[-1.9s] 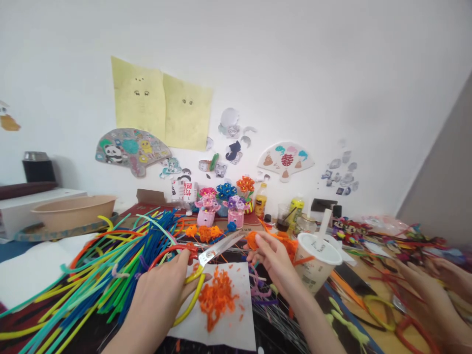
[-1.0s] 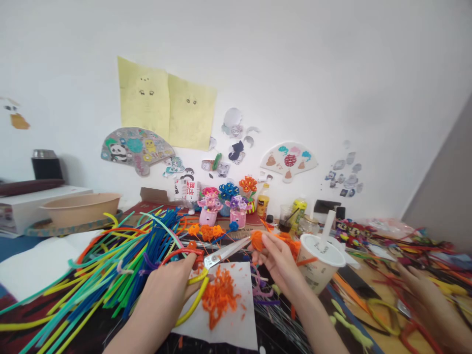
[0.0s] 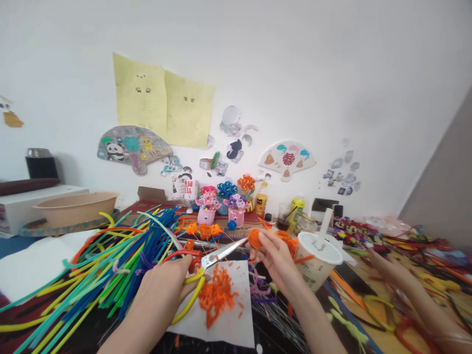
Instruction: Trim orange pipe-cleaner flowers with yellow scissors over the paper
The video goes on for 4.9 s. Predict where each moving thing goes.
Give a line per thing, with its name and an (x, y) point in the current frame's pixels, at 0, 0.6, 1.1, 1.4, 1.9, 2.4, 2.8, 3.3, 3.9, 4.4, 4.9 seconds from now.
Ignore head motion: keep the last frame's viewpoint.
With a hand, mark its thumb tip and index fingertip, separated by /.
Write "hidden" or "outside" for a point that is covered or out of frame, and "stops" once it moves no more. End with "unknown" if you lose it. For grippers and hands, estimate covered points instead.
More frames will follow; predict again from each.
left hand: (198, 275)/(188, 279) (196, 277)/(189, 273) (196, 276)/(188, 270) (196, 273)/(189, 268) (201, 275)/(190, 270) (200, 275)/(190, 277) (202, 280)/(189, 279) (197, 279)/(191, 280) (197, 271)/(188, 273) (196, 276)/(190, 279) (195, 278)/(189, 282)

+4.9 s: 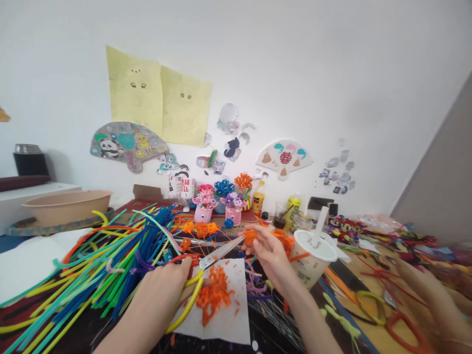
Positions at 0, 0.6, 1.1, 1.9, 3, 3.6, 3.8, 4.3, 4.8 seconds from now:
left hand: (192, 277)/(186, 281) (198, 277)/(187, 283) (190, 273)/(185, 268) (200, 274)/(187, 285) (175, 264)/(186, 260) (192, 266)/(184, 258) (191, 266)/(187, 256) (193, 268)/(185, 263) (196, 268)/(184, 268)
right hand: (253, 240)/(248, 230) (254, 240)/(249, 229) (253, 236)/(248, 227) (255, 239)/(249, 228) (260, 231)/(255, 224) (260, 230)/(252, 232) (257, 232)/(248, 232) (260, 231)/(248, 232) (261, 231)/(249, 231)

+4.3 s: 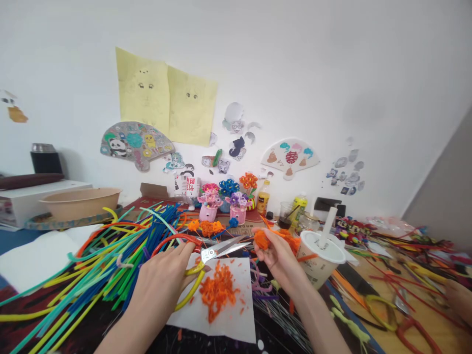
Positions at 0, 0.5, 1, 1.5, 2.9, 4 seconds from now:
left hand: (200, 265)/(192, 260) (202, 265)/(190, 265) (200, 267)/(190, 267) (202, 267)/(191, 265) (199, 271)/(190, 268) (201, 270)/(192, 278)
right hand: (265, 230)/(253, 231) (267, 230)/(255, 230) (266, 230)/(255, 231) (257, 239)/(253, 231) (266, 229)/(256, 233) (267, 228)/(257, 231)

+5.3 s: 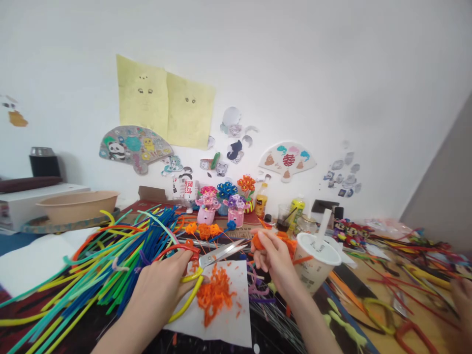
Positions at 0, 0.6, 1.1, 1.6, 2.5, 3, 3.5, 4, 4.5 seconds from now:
scissors with yellow and red handles: (203, 262) (202, 263) (202, 263) (203, 268) (190, 249) (180, 240) (182, 240) (184, 241) (191, 245)
orange pipe-cleaner flower: (259, 240) (259, 240) (258, 240) (263, 238) (261, 239) (221, 219) hidden hidden hidden
left hand: (197, 275)/(190, 266) (197, 276)/(190, 271) (194, 278)/(190, 271) (189, 279)/(191, 270) (182, 259)/(177, 257) (170, 253)/(166, 248) (169, 254)/(167, 252) (173, 256)/(169, 252) (181, 257)/(176, 248)
right hand: (259, 233)/(252, 234) (258, 232)/(252, 234) (254, 235)/(251, 234) (254, 238)/(256, 227) (256, 237)/(258, 226) (222, 225)/(225, 204) (220, 227)/(220, 227) (261, 232)/(257, 226) (270, 225)/(265, 226)

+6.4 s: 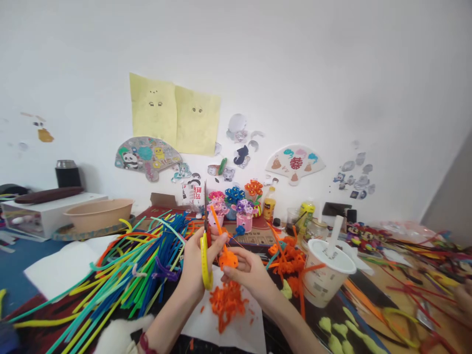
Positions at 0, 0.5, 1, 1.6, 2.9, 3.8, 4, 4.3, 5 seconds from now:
scissors with yellow and red handles: (206, 234) (207, 230) (207, 234) (201, 231) (216, 241) (213, 236) (210, 234) (210, 235) (204, 234)
orange pipe-cleaner flower: (227, 258) (227, 264) (226, 275) (230, 269) (238, 256) (237, 256) (235, 260) (233, 263) (231, 261)
left hand: (229, 237)/(220, 240) (230, 240)/(219, 240) (225, 237)/(217, 256) (217, 230)/(216, 249) (236, 242)/(224, 264) (232, 239)/(223, 255) (232, 239)/(222, 250) (232, 241)/(222, 248) (225, 238)/(216, 244)
right hand: (224, 271)/(220, 255) (228, 281)/(221, 258) (226, 295)/(217, 270) (228, 286)/(223, 263) (232, 265)/(234, 244) (240, 266)/(237, 248) (237, 268)/(236, 254) (233, 275)/(233, 257) (242, 255)/(228, 255)

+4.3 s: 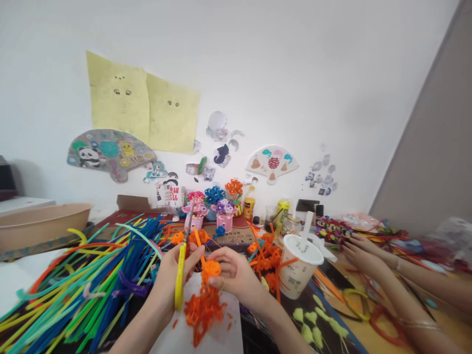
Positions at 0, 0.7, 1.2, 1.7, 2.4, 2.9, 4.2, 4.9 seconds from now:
scissors with yellow and red handles: (185, 241) (178, 241) (190, 242) (201, 247) (201, 247) (202, 248) (201, 247) (204, 251)
orange pipe-cleaner flower: (210, 269) (208, 268) (211, 264) (215, 263) (213, 263) (213, 264) (216, 261) (230, 240)
left hand: (209, 246)/(198, 254) (201, 243)/(192, 250) (211, 252)/(198, 251) (206, 257)/(198, 261) (199, 260)/(199, 258) (200, 261)/(200, 259) (206, 257)/(198, 264) (209, 261)/(198, 267)
right hand: (209, 283)/(210, 262) (219, 260)/(204, 261) (219, 265)/(212, 255) (217, 264)/(214, 255) (216, 266)/(212, 255) (218, 263)/(212, 256) (220, 263)/(216, 253) (234, 246)/(236, 232)

